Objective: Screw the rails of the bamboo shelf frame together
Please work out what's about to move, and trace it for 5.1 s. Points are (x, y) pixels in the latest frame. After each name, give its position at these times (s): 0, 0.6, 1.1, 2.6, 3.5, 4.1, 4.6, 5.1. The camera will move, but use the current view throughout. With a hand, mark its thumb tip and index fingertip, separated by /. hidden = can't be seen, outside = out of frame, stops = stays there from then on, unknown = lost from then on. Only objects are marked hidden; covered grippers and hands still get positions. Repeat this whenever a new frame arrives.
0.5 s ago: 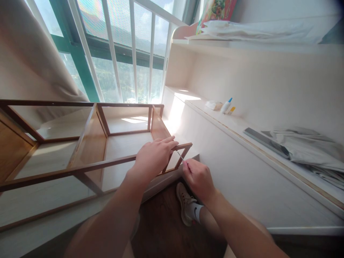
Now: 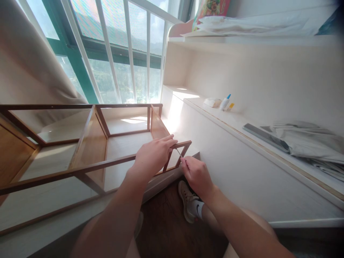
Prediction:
right hand: (183, 161)/(185, 170) (182, 161)/(184, 170) (182, 161)/(184, 170) (180, 161)/(183, 169) (183, 159)/(176, 169) (182, 160)/(183, 171) stops

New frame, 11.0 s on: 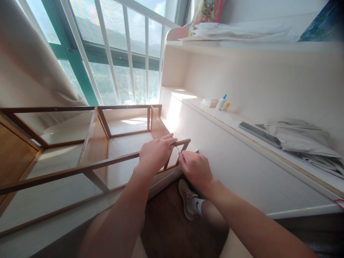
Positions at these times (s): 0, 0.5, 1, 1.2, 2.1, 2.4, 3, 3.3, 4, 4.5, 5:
right hand: (181, 155)/(184, 162) (183, 152)/(181, 165) (185, 155)/(181, 166) (183, 153)/(180, 166) (180, 156)/(183, 164) (182, 154)/(181, 166) (183, 153)/(180, 165) (183, 156)/(180, 169) (181, 155)/(181, 168) (181, 155)/(183, 165) (183, 154)/(182, 164)

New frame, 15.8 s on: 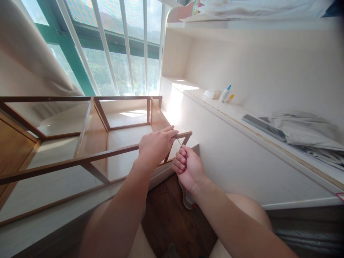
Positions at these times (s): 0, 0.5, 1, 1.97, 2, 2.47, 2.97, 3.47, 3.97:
right hand: (183, 147)/(185, 155) (189, 150)/(187, 163) (184, 147)/(183, 158) (184, 145)/(184, 157) (184, 145)/(184, 157) (183, 148)/(185, 158) (185, 145)/(184, 157) stops

